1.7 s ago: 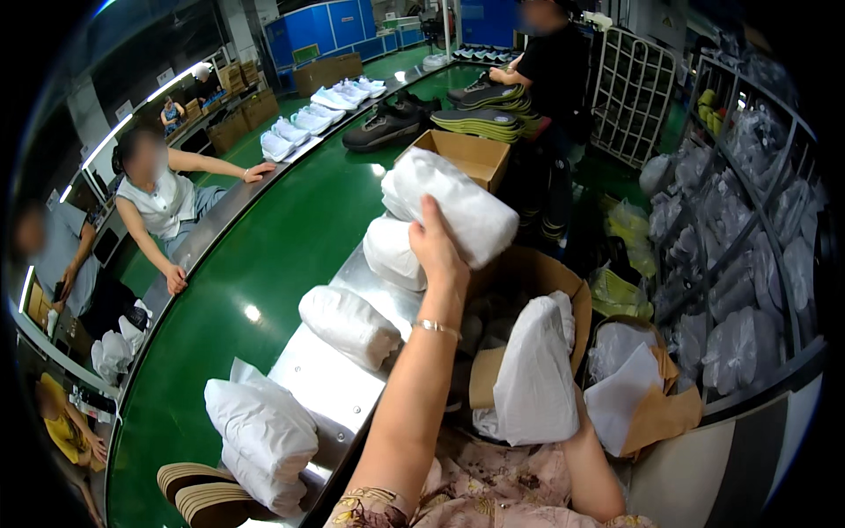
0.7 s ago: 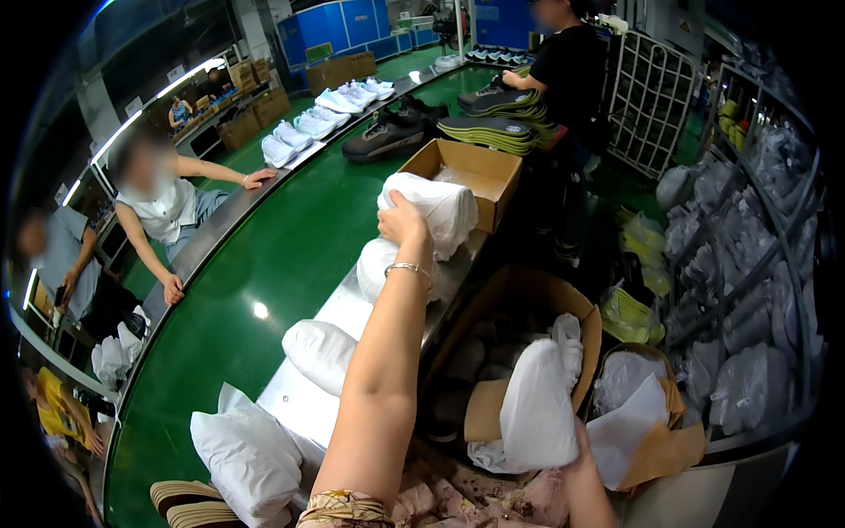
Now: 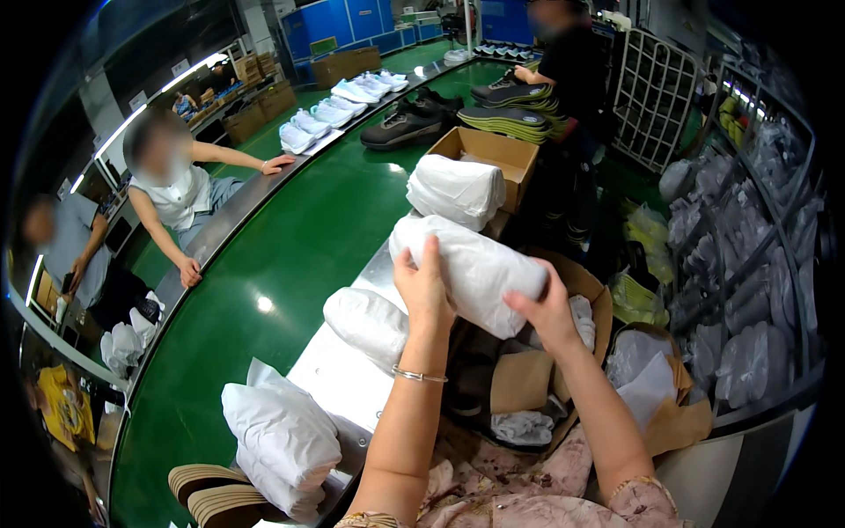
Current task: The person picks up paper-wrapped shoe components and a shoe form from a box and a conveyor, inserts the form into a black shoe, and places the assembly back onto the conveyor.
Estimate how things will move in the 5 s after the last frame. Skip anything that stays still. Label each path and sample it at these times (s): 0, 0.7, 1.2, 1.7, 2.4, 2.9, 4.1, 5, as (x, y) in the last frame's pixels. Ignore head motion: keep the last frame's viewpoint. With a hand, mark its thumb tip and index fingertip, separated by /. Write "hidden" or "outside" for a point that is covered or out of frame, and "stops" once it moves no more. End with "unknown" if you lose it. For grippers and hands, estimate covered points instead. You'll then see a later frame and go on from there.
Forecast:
white paper-wrapped shoe form: (469, 273) (442, 236) stops
white paper-wrapped shoe form: hidden hidden hidden hidden (506, 323) (506, 333) (513, 307) (549, 276)
left hand: (434, 238)/(421, 241) (498, 363)/(478, 335) (521, 346)/(510, 342) (546, 347)/(530, 334) (550, 363)/(541, 350) (532, 340)/(529, 327) (501, 345)/(495, 334) (515, 332)/(507, 321)
right hand: (511, 295)/(523, 262) (494, 228)/(501, 221) (573, 348)/(575, 343) (543, 336)/(550, 319) (540, 340)/(552, 341) (517, 339)/(513, 334) (507, 339)/(510, 316) (579, 291)/(576, 277)

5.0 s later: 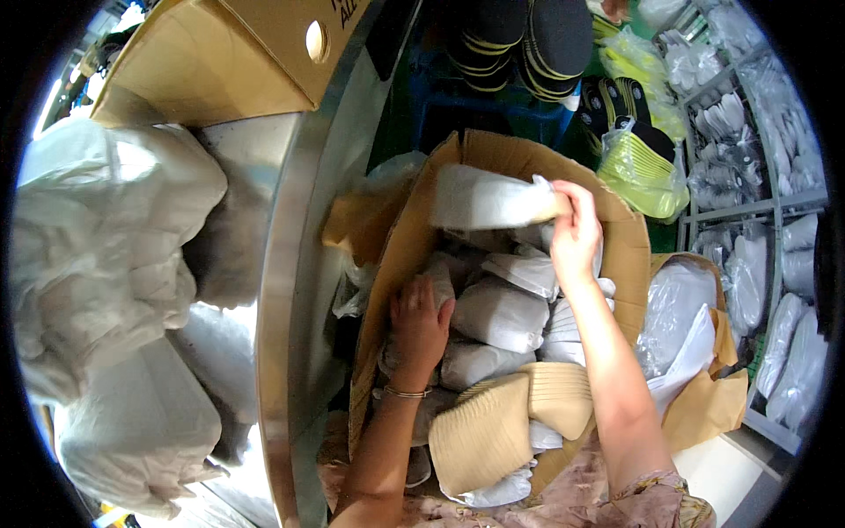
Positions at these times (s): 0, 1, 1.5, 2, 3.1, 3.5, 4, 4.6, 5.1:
white paper-wrapped shoe form: (496, 199) outside outside outside outside outside hidden hidden hidden
left hand: (451, 303)/(433, 282) outside outside outside outside outside unknown
right hand: (566, 214)/(559, 190) outside outside outside outside/(596, 523) outside unknown

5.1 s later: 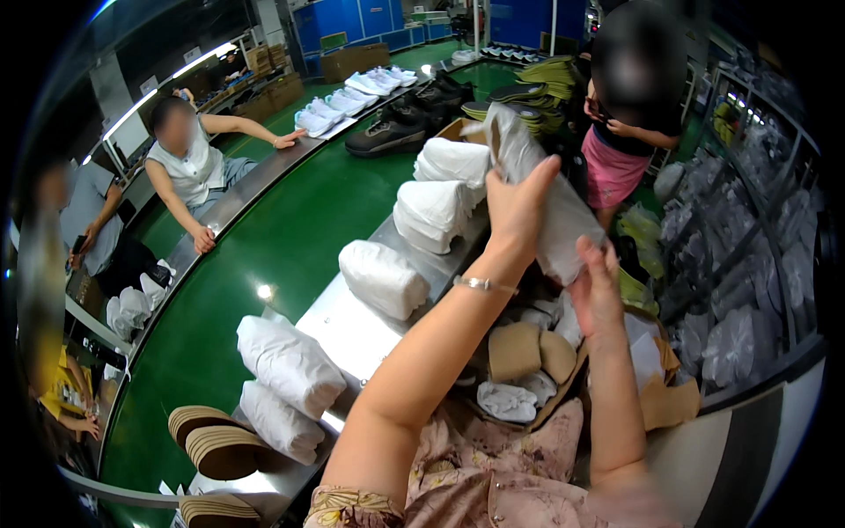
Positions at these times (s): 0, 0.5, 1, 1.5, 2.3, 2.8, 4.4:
white paper-wrapped shoe form: (544, 195) (490, 113) (592, 172) (628, 179) (361, 169) (360, 184) (301, 193)
black shoe: (388, 136) (388, 136) (388, 136) (390, 152) (359, 190) (354, 186) (311, 200)
left hand: (548, 162)/(516, 165) (483, 92)/(478, 111) (408, 145)/(408, 130) (389, 164)/(391, 162) (352, 184)/(347, 176) (346, 182)/(348, 177) (290, 189)/(281, 189)
right hand: (579, 243)/(576, 220) (511, 128)/(521, 122) (608, 179)/(629, 170) (641, 179)/(662, 181) (374, 176)/(371, 153) (364, 198)/(367, 174) (453, 132)/(442, 130)

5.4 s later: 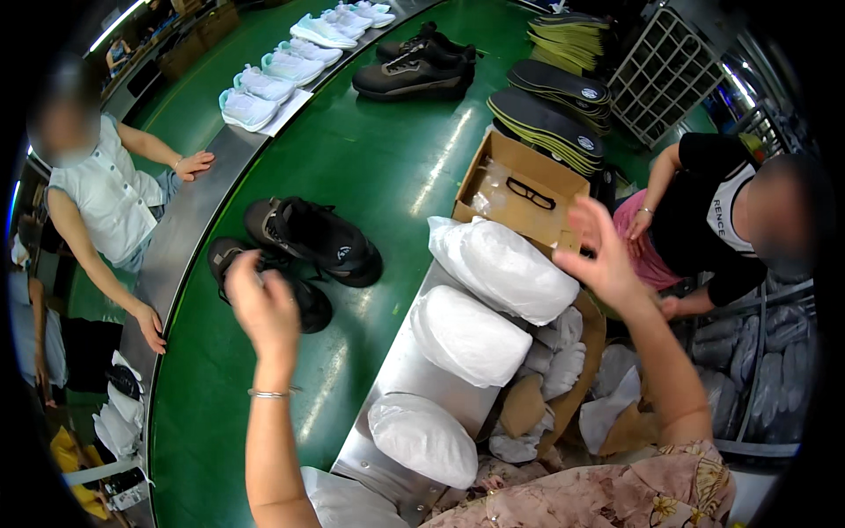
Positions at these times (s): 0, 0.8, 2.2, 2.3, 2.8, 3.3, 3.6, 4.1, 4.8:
white paper-wrapped shoe form: (508, 268) (547, 255) (415, 271) (373, 285) (324, 256) (290, 250) (292, 246) (289, 249) (241, 262)
black shoe: (314, 240) (314, 240) (314, 240) (314, 240) (295, 251) (282, 242) (294, 255) (298, 258) (256, 269)
left hand: (272, 276)/(256, 255) (509, 256)/(510, 254) (358, 239)/(387, 233) (323, 258)/(350, 253) (285, 235)/(255, 231) (267, 239)/(267, 236) (268, 242)/(269, 239) (259, 241)/(257, 241) (376, 250)/(364, 235)
right hand: (552, 258)/(572, 197) (572, 290)/(582, 265) (443, 322)/(468, 282) (404, 316)/(426, 281) (339, 268)/(352, 231) (300, 270)/(307, 241) (297, 254)/(301, 238) (298, 253)/(297, 235) (506, 152)/(502, 144)

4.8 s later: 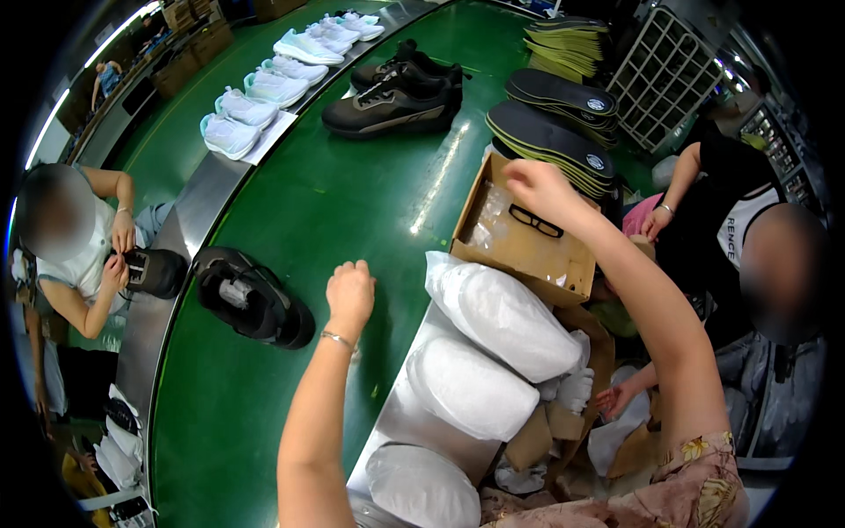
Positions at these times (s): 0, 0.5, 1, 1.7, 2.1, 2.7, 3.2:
white paper-wrapped shoe form: (470, 388) (470, 388) (470, 388) (470, 388) (488, 382) (448, 359) (401, 346)
black shoe: (392, 106) (392, 106) (379, 171) (306, 255) stops
left hand: (375, 288)/(361, 272) (403, 323)/(373, 296) (402, 324)/(372, 296) (424, 362)/(413, 357) (432, 357)/(424, 363) (394, 321)/(397, 304) (364, 323)/(353, 304)
right hand: (514, 182)/(510, 171) (432, 127)/(430, 96) (376, 185)/(375, 182) (532, 398)/(548, 376) (504, 419)/(542, 382) (488, 376)/(476, 350) (439, 364)/(427, 328)

